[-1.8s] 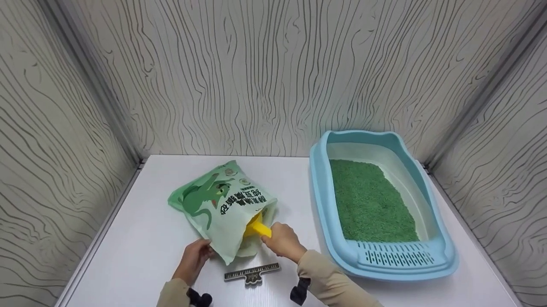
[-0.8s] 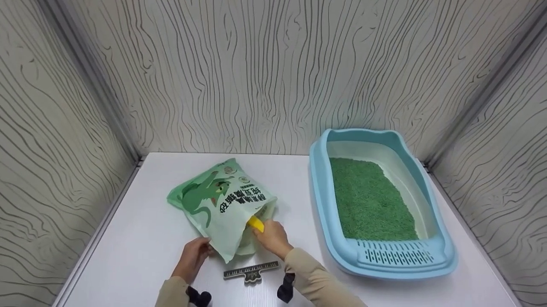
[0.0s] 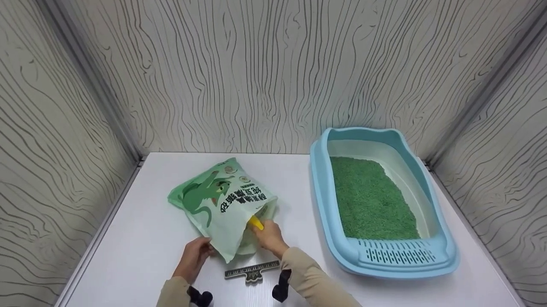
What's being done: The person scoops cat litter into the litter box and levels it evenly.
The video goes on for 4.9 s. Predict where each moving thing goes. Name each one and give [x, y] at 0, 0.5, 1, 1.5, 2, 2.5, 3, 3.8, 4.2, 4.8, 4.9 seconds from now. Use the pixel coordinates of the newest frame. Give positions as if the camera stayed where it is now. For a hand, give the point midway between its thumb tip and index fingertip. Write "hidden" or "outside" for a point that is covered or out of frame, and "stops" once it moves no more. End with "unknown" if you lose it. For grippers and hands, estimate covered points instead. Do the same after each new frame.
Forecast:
yellow plastic scoop: [254, 222] [254, 222] [253, 224] [254, 221] [256, 222] [257, 226] [260, 229] [267, 232] [275, 234] [281, 236] [282, 236]
right hand: [259, 236] [259, 236] [265, 243] [274, 243] [279, 249] [287, 258] [292, 261] [304, 262] [315, 265] [326, 268] [328, 268]

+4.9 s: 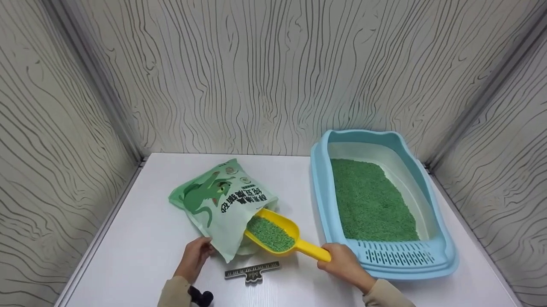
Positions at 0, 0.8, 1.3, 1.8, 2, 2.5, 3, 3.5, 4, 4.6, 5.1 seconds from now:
yellow plastic scoop: [282, 237] [292, 240] [303, 234] [319, 219] [325, 216] [351, 199] [381, 191] [401, 197] [412, 207] [401, 212] [385, 208]
right hand: [327, 269] [344, 270] [355, 265] [368, 255] [374, 252] [397, 243] [420, 238] [441, 241] [448, 250] [441, 255] [428, 248]

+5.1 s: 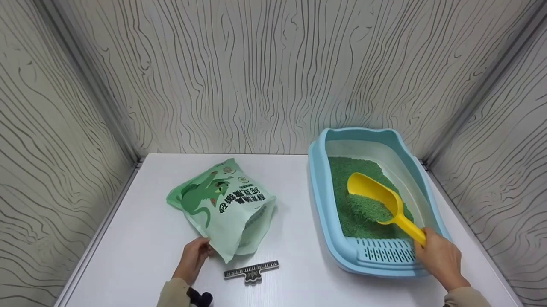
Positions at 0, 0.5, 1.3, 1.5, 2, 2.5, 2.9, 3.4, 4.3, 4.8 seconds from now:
yellow plastic scoop: [383, 206] [378, 182] [383, 169] [386, 168] [388, 180] [388, 193] [373, 193] [352, 203] [393, 214] [385, 215]
right hand: [426, 245] [412, 218] [418, 203] [421, 201] [414, 216] [399, 222] [385, 225] [378, 236] [420, 248] [418, 249]

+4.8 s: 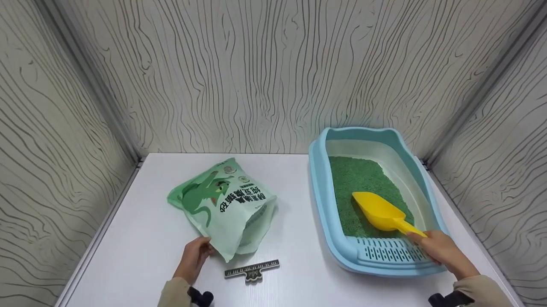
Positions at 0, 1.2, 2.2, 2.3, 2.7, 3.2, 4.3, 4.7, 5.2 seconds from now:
yellow plastic scoop: [385, 215] [372, 189] [354, 172] [349, 171] [331, 170] [313, 175] [293, 188] stops
right hand: [418, 248] [397, 230] [379, 215] [375, 215] [357, 213] [338, 216] [309, 227] stops

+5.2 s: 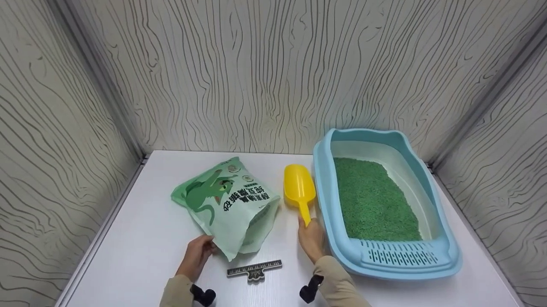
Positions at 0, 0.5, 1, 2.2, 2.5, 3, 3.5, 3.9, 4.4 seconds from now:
left hand: [222, 244] [222, 244] [222, 244] [202, 248] [196, 246] [198, 251] [205, 256] [201, 260] [192, 264]
right hand: [309, 229] [310, 232] [310, 236] [297, 226] [285, 227] [278, 226] [277, 226] [280, 227] [280, 230]

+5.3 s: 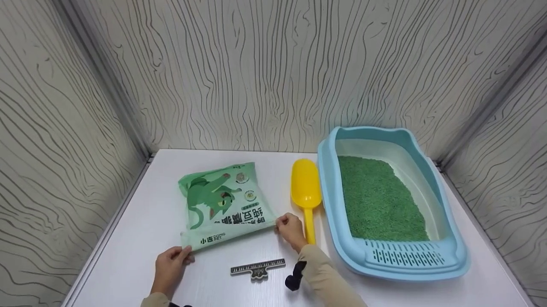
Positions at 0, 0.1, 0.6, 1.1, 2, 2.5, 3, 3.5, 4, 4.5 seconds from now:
metal bag clip: [258, 269] [258, 269] [258, 269] [258, 269] [258, 269] [256, 268] [256, 264] [252, 260] [249, 254] [248, 246]
right hand: [284, 230] [285, 230] [286, 229] [287, 228] [280, 256] [271, 284] [267, 276] [264, 270] [260, 265] [258, 258]

